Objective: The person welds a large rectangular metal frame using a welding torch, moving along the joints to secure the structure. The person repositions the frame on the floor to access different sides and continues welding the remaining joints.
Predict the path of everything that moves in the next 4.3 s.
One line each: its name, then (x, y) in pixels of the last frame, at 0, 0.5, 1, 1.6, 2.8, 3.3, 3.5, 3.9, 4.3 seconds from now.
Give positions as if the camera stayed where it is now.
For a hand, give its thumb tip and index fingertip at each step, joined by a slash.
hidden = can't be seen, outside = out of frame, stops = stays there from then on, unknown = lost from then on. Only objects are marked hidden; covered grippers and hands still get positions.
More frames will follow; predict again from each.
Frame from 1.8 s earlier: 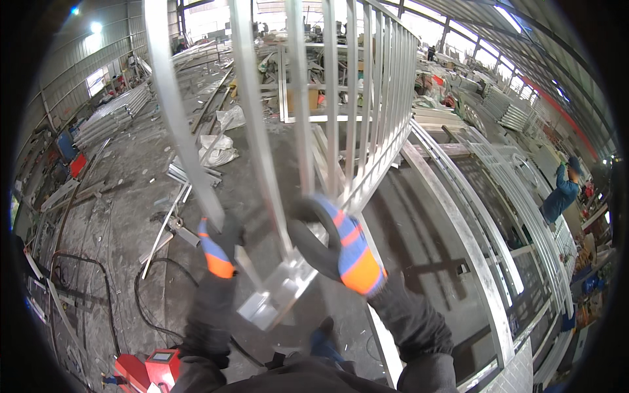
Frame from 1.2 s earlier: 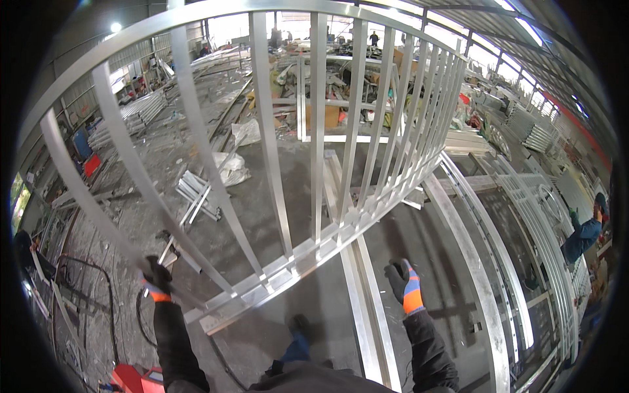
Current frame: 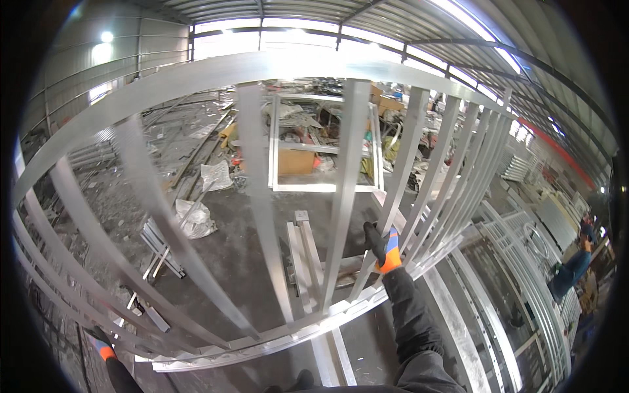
aluminium railing frame with bars: (339, 201) (441, 310) (499, 356) (510, 310) (495, 375) outside outside outside outside
left hand: (89, 323)/(83, 319) (254, 335)/(244, 315) (397, 303)/(398, 302) (518, 266)/(522, 272) (465, 338)/(475, 327) (316, 382)/(320, 382) (310, 368)/(311, 371) outside outside
right hand: (367, 227)/(367, 231) (393, 333)/(391, 338) (479, 370)/(470, 381) (544, 336)/(541, 336) unknown

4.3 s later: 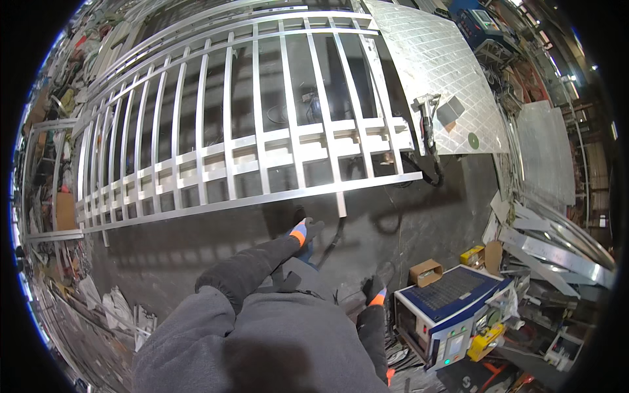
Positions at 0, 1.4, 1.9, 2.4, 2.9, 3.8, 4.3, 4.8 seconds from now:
handheld welding torch: (426, 118) (423, 116) (438, 128) (411, 166) (395, 165) (395, 169) (395, 169) (399, 166)
left hand: (316, 237)/(316, 228) (372, 267)/(365, 271) (387, 268)/(384, 275) (397, 270)/(393, 270) (401, 264)/(399, 266) (394, 266)/(394, 267) (395, 264)/(394, 265) (400, 269)/(397, 270)
right hand: (375, 275)/(368, 275) (420, 118)/(425, 111) (446, 152)/(443, 151) (425, 165)/(422, 174) (404, 159)/(413, 177) (414, 169)/(409, 176) (414, 169)/(412, 177) (417, 167)/(415, 176)

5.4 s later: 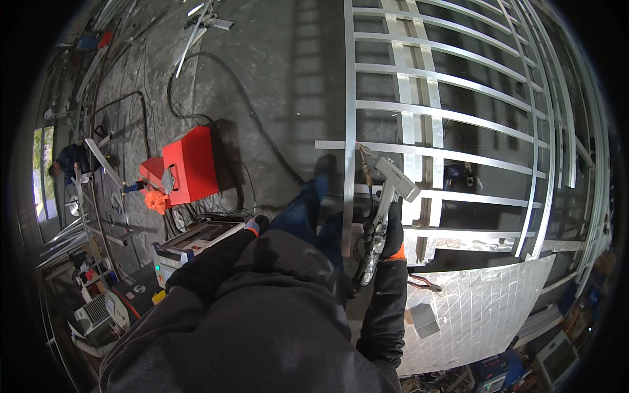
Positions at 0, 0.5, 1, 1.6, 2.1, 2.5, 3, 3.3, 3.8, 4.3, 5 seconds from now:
handheld welding torch: (393, 184) (389, 178) (384, 175) (384, 180) (383, 186) (404, 164) (394, 125) (391, 123) (389, 119) (388, 124) (388, 149)
left hand: (263, 226)/(265, 222) (265, 224)/(266, 222) (266, 219)/(269, 219) (270, 220)/(269, 218) (268, 221)/(269, 220) (265, 222)/(266, 221) (265, 225)/(267, 220) (267, 222)/(268, 221) (267, 209)/(272, 209) (269, 216)/(272, 215) (269, 218)/(272, 212)
right hand: (397, 204)/(372, 210) (391, 199)/(369, 207) (390, 197)/(370, 204) (386, 202)/(369, 206) (385, 210)/(365, 214) (410, 188)/(380, 195) (399, 143)/(380, 144) (394, 142)/(375, 155) (396, 135)/(374, 148) (393, 141)/(374, 154) (388, 177)/(376, 179)

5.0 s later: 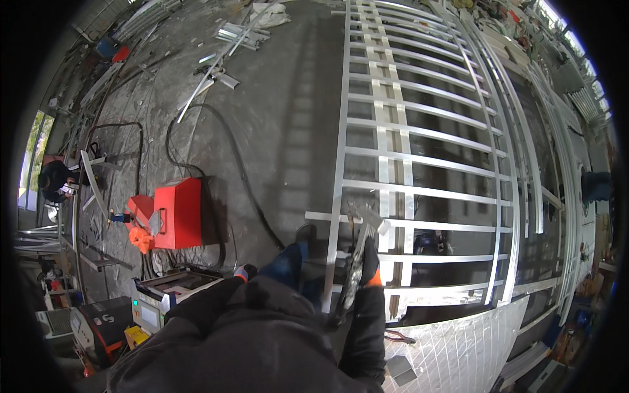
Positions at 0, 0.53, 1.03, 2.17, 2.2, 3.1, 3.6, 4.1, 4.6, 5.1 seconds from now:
handheld welding torch: (367, 221) (392, 258) (350, 229) (372, 176) (372, 179) (366, 177) (369, 173) (367, 181) (370, 189) (371, 209)
left hand: (253, 276)/(256, 271) (252, 227)/(252, 226) (236, 215)/(236, 214) (245, 171)/(243, 174) (246, 168)/(245, 172) (251, 165)/(248, 169) (251, 165)/(248, 168) (249, 170)/(246, 169) (251, 162)/(251, 163) (260, 143)/(258, 149)
right hand: (366, 244)/(355, 246) (372, 257)/(367, 254) (339, 235)/(334, 234) (373, 192)/(357, 195) (373, 196)/(357, 198) (369, 198)/(365, 194) (372, 189)/(361, 191) (369, 200)/(357, 200) (366, 201)/(346, 209) (351, 212)/(333, 198)

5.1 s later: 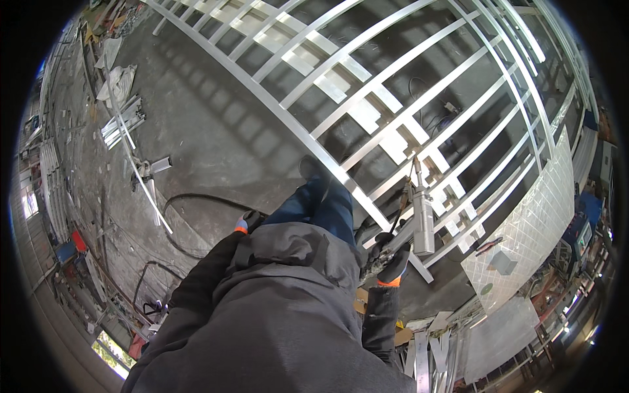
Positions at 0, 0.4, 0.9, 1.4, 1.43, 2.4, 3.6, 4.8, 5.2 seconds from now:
aluminium railing frame with bars: (349, 49) (349, 49) (349, 49) (349, 49) (349, 49) (349, 49) (349, 49) (371, 87) (365, 94)
handheld welding torch: (421, 222) (467, 158) (361, 133) (356, 133) (356, 133) (352, 139) (336, 109) (437, 219) (420, 198)
left hand: (257, 212)/(261, 215) (257, 217)/(256, 216) (272, 228)/(273, 225) (279, 239)/(280, 236) (278, 238)/(280, 235) (277, 233)/(278, 231) (273, 233)/(275, 234) (222, 58)/(213, 72) (224, 68)/(204, 72)
right hand: (409, 245)/(382, 239) (462, 192)/(417, 196) (384, 150)/(373, 169) (378, 147)/(370, 169) (377, 147)/(370, 168) (375, 159)/(371, 175) (353, 124)/(348, 156) (436, 248)/(398, 257) (431, 216)/(399, 248)

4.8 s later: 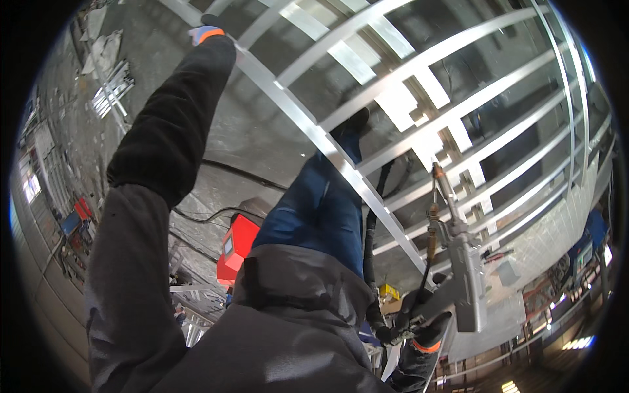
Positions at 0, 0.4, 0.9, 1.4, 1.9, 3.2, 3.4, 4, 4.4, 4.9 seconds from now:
aluminium railing frame with bars: (413, 69) (401, 74) (393, 80) (390, 79) (352, 33) stops
handheld welding torch: (462, 270) (450, 239) (427, 234) (434, 213) (407, 173) (405, 166) (405, 166) (408, 169) (411, 175) (439, 166)
left hand: (204, 15)/(194, 32) (209, 25)/(184, 34) (221, 26)/(195, 35) (220, 28)/(196, 38) (221, 30)/(199, 41) (218, 33)/(200, 42) (217, 33)/(200, 41) (213, 32)/(198, 40) (210, 31)/(196, 39) (207, 26)/(194, 33)
right hand: (451, 309)/(408, 300) (457, 273)/(412, 290) (422, 262)/(401, 244) (448, 247)/(422, 253) (423, 203)/(401, 223) (418, 200)/(406, 222) (425, 191)/(408, 220) (427, 193)/(409, 224) (425, 204)/(410, 222) (443, 203)/(423, 231)

